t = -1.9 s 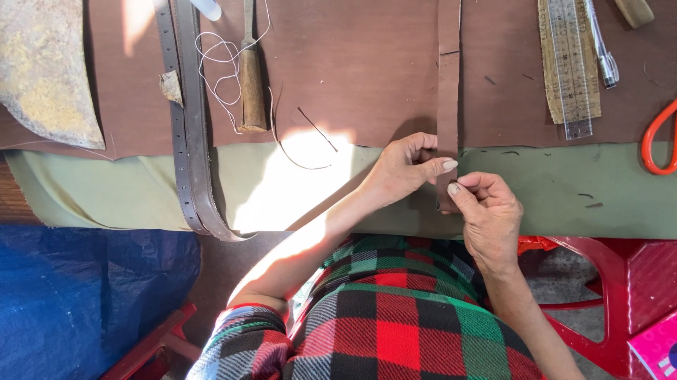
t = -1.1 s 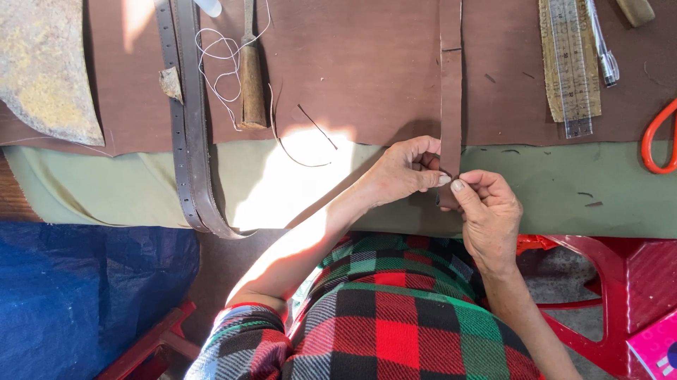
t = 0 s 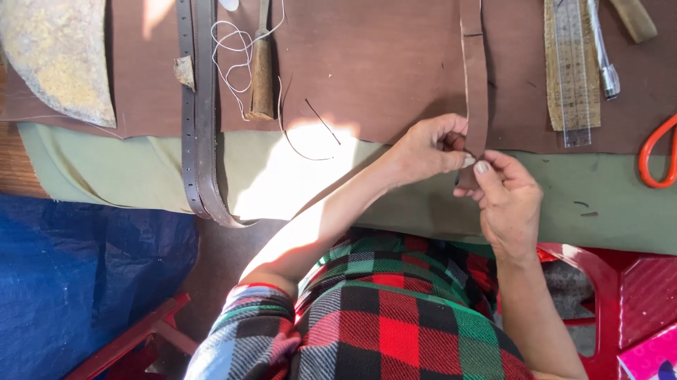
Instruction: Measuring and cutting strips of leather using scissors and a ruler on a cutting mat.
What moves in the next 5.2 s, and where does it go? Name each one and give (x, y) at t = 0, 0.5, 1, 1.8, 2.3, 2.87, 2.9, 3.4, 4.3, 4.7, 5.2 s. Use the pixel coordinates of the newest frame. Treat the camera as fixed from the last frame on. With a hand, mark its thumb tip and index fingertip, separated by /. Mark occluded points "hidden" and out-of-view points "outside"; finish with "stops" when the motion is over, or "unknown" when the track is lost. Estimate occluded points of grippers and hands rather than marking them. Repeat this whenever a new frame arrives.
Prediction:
brown layered leather strip: (474, 58) (492, 32) (494, 20) (499, 128) (495, 124) (485, 122) (485, 123) (482, 124) (468, 118) (468, 51) outside
left hand: (467, 159)/(473, 137) (482, 138)/(485, 120) (489, 123)/(489, 106) outside outside outside outside outside outside outside outside
right hand: (483, 162)/(483, 154) (514, 139)/(497, 143) (498, 147)/(493, 148) (510, 261)/(503, 267) (509, 268)/(504, 273) (505, 265)/(500, 269) (505, 265)/(500, 268) (505, 265)/(501, 268) (501, 259)/(497, 265) (499, 196)/(495, 206) (497, 118)/(494, 130)

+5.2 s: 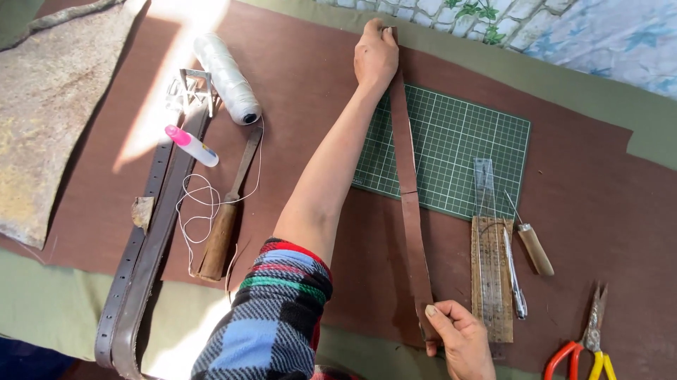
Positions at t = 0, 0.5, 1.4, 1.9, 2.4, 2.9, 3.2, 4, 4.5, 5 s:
left hand: (384, 30)/(382, 25) (391, 40)/(380, 28) (395, 140)/(416, 128) (394, 143)/(413, 126) (405, 164)/(407, 120) (406, 160)/(403, 105) (406, 160)/(402, 107) (405, 160)/(402, 110) (408, 162)/(399, 112) (407, 162)/(398, 115)
right hand: (430, 306)/(426, 316) (433, 298)/(428, 309) (432, 297)/(426, 306) (433, 295)/(427, 304) (433, 295)/(426, 302) (433, 296)/(427, 302) (434, 294)/(427, 300) (401, 84)/(413, 86) (383, 65)/(399, 65) (383, 68)/(399, 65)

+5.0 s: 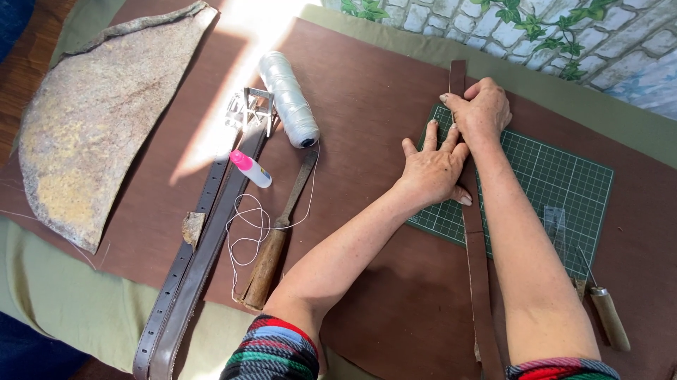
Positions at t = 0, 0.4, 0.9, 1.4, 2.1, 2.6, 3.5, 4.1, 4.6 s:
left hand: (469, 205)/(463, 153) (471, 204)/(466, 144) (470, 202)/(465, 148) (469, 201)/(464, 152) (467, 204)/(465, 149) (470, 205)/(467, 150) (479, 210)/(471, 146) (477, 224)/(471, 147) (477, 225)/(470, 147)
right hand: (447, 99)/(466, 98) (443, 96)/(464, 79) (442, 93)/(454, 79) (441, 91)/(454, 75) (483, 151)/(492, 145) (460, 241)/(486, 236) (462, 246)/(476, 225) (463, 262)/(486, 238) (458, 260)/(476, 235)

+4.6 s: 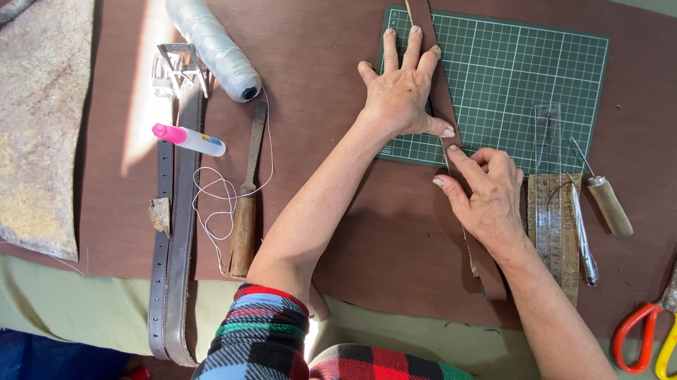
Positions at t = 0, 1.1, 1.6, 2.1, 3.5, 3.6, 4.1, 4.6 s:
right hand: (437, 181)/(452, 151) (475, 212)/(477, 205) (479, 247)/(482, 231) (476, 254)/(481, 237) (473, 254)/(480, 230) (473, 254)/(480, 229) (467, 251)/(479, 230) (463, 249)/(482, 232)

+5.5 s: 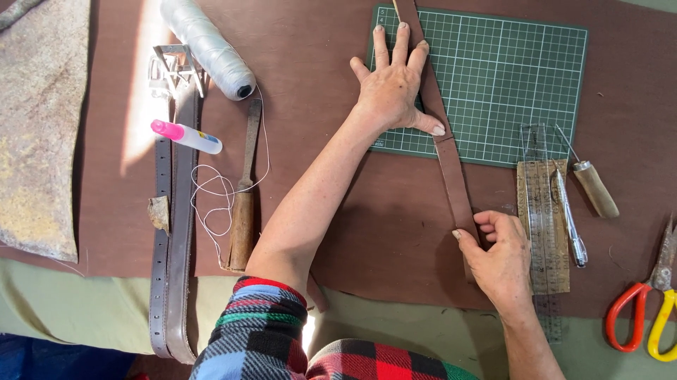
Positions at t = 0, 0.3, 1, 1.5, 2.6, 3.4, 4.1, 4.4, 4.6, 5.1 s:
brown layered leather strip: (443, 138) (444, 139) (446, 141) (435, 157) outside outside outside outside outside outside
left hand: (445, 137)/(423, 42) (445, 138)/(422, 45) (444, 136)/(421, 51) (461, 268)/(487, 233) outside outside outside outside outside outside
right hand: (460, 234)/(476, 221) (460, 235)/(478, 223) (464, 230)/(473, 220) (468, 278)/(478, 260) outside outside outside outside outside outside

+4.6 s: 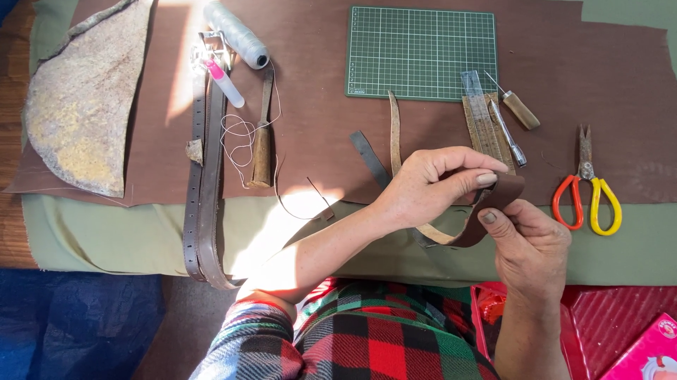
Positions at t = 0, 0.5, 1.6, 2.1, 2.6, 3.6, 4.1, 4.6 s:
brown layered leather strip: (463, 240) (460, 237) (438, 228) (435, 223) (436, 229) stops
left hand: (489, 175)/(505, 172) (481, 171)/(499, 171) (476, 149)/(476, 131) (451, 145)/(448, 126) (458, 156)/(443, 108) (438, 165)/(444, 159) (434, 163)/(442, 157) (439, 168)/(444, 162)
right hand: (484, 213)/(483, 205) (480, 210)/(485, 198) (470, 161)/(479, 160) (462, 157)/(466, 159) (457, 164)/(461, 163) (460, 168)/(461, 170) (462, 167)/(462, 161) (460, 168)/(465, 164)

